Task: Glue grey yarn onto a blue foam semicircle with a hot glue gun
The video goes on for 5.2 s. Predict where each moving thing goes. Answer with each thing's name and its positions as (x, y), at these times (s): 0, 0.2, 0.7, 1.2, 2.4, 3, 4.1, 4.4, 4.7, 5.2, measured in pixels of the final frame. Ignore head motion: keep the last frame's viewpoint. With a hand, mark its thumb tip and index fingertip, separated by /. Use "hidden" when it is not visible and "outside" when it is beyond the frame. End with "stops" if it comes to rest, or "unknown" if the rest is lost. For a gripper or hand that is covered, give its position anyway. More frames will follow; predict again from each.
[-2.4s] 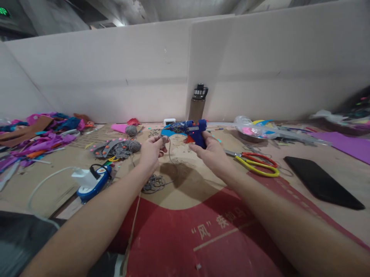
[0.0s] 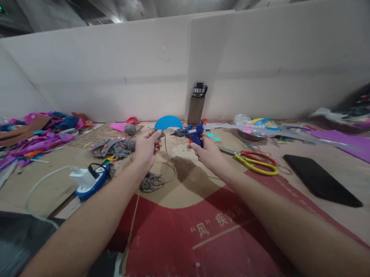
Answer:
blue hot glue gun: (193, 134) (190, 143) (185, 147) stops
blue foam semicircle: (168, 122) (175, 125) (185, 131) (186, 129) (190, 133) (176, 134) (171, 129) (165, 126) (165, 126) (162, 124)
left hand: (163, 131)/(161, 133) (168, 132)/(166, 136) (177, 138)/(175, 139) (178, 136)/(176, 139) (181, 139)/(181, 143) (184, 140)/(185, 145) (183, 143)/(180, 145) (176, 137)/(174, 140) (176, 137)/(172, 139) (173, 136)/(170, 138)
right hand: (191, 143)/(190, 138) (191, 149)/(193, 149) (178, 142)/(181, 145) (188, 136)/(187, 142) (185, 139)/(187, 143) (185, 139)/(188, 143) (185, 146)/(184, 149) (187, 142)/(186, 149) (196, 137)/(199, 143) (192, 141)/(193, 141)

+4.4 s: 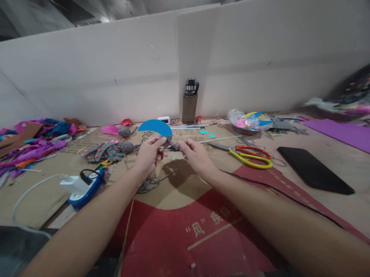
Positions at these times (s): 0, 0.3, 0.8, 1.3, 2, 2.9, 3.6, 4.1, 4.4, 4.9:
blue hot glue gun: (175, 147) (175, 147) (175, 147) hidden hidden (195, 131) (180, 130) stops
blue foam semicircle: (157, 127) (156, 127) (153, 126) (161, 125) (169, 128) (157, 123) (151, 125) (151, 124) (151, 123) (148, 122)
left hand: (169, 137)/(166, 140) (168, 138)/(165, 140) (165, 137)/(162, 139) (173, 138)/(171, 141) (176, 143)/(175, 147) (166, 137)/(164, 140) (160, 136)/(159, 141) (160, 136)/(160, 140) (160, 136)/(160, 139) (158, 134)/(158, 137)
right hand: (179, 142)/(179, 149) (189, 136)/(192, 141) (183, 141)/(184, 140) (178, 146)/(182, 146) (181, 148)/(180, 151) (193, 145)/(194, 140) (183, 143)/(182, 138) (182, 144)/(180, 136) (182, 144)/(181, 137) (183, 143)/(181, 133)

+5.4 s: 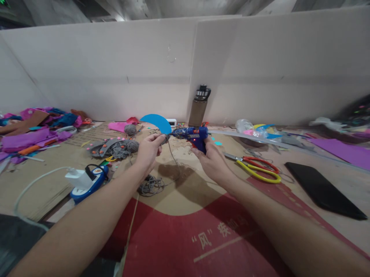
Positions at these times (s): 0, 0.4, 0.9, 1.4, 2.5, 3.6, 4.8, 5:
blue hot glue gun: (195, 135) (195, 135) (197, 134) (189, 149) (190, 143) stops
blue foam semicircle: (157, 121) (156, 121) (155, 121) (160, 122) (159, 119) (156, 120) (179, 127) (177, 127)
red and yellow handled scissors: (250, 165) (250, 165) (250, 165) (250, 165) (250, 165) (192, 217) (193, 212) (193, 212)
left hand: (167, 134)/(164, 139) (165, 134)/(164, 137) (165, 133)/(161, 137) (170, 135)/(167, 138) (170, 133)/(167, 136) (165, 132)/(161, 135) (184, 144)/(183, 146) (184, 143)/(183, 145)
right hand: (193, 147)/(192, 140) (194, 148)/(193, 138) (194, 146)/(194, 140) (195, 151)/(195, 153) (231, 150)/(228, 148) (202, 220)/(186, 205) (192, 144)/(193, 149) (194, 144)/(194, 149)

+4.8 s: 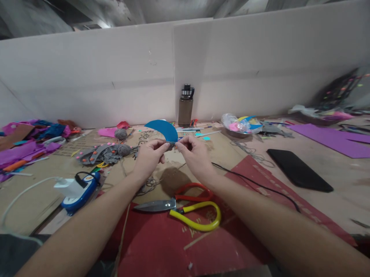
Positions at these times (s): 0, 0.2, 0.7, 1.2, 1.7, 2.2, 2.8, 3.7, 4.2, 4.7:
blue hot glue gun: (179, 141) (179, 141) (179, 141) (179, 141) (179, 141) (179, 141) (179, 141) (179, 141) (179, 141) (191, 136)
blue foam semicircle: (164, 128) (162, 128) (163, 128) (167, 129) (176, 133) (183, 134) (183, 135) (180, 133) (170, 128) (174, 131)
left hand: (170, 143)/(170, 146) (170, 143)/(170, 145) (172, 143)/(171, 145) (170, 143)/(168, 146) (179, 151)/(176, 148) (174, 148)/(172, 149) (175, 148)/(172, 149) (169, 142)/(167, 143) (160, 136)/(159, 138) (163, 138)/(163, 141)

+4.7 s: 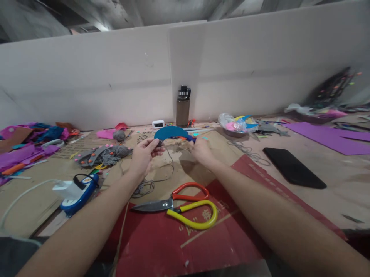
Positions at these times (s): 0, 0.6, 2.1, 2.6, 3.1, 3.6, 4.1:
blue hot glue gun: (187, 137) (193, 118) (177, 137) (178, 137) (178, 136) (179, 136) (182, 136)
blue foam semicircle: (170, 132) (158, 128) (158, 133) (158, 131) (159, 132) (159, 131) (158, 129)
left hand: (160, 139)/(160, 142) (149, 137)/(150, 141) (155, 139)/(154, 142) (154, 138)/(154, 142) (156, 139)/(155, 143) (153, 138)/(153, 141) (151, 137)/(151, 140)
right hand: (191, 141)/(192, 141) (191, 134)/(195, 129) (178, 149)/(176, 143) (178, 148)/(177, 141) (178, 149)/(176, 141) (179, 148)/(177, 142) (181, 147)/(181, 144)

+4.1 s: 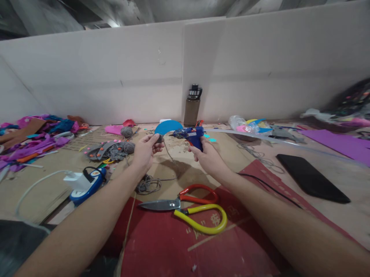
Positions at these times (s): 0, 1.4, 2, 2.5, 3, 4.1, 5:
blue hot glue gun: (193, 135) (180, 148) hidden hidden hidden hidden (192, 145)
blue foam semicircle: (168, 126) (184, 129) (186, 132) (171, 125) (168, 125) (168, 129) (154, 125)
left hand: (161, 134)/(160, 137) (171, 137)/(170, 138) (175, 138)/(175, 144) (178, 142)/(179, 145) (177, 142)/(180, 144) (178, 144)/(174, 144) (164, 137)/(161, 138)
right hand: (190, 146)/(190, 144) (180, 137)/(180, 138) (177, 140)/(178, 141) (179, 139)/(185, 141) (180, 141)/(182, 140) (179, 145)/(187, 140) (195, 153)/(197, 152)

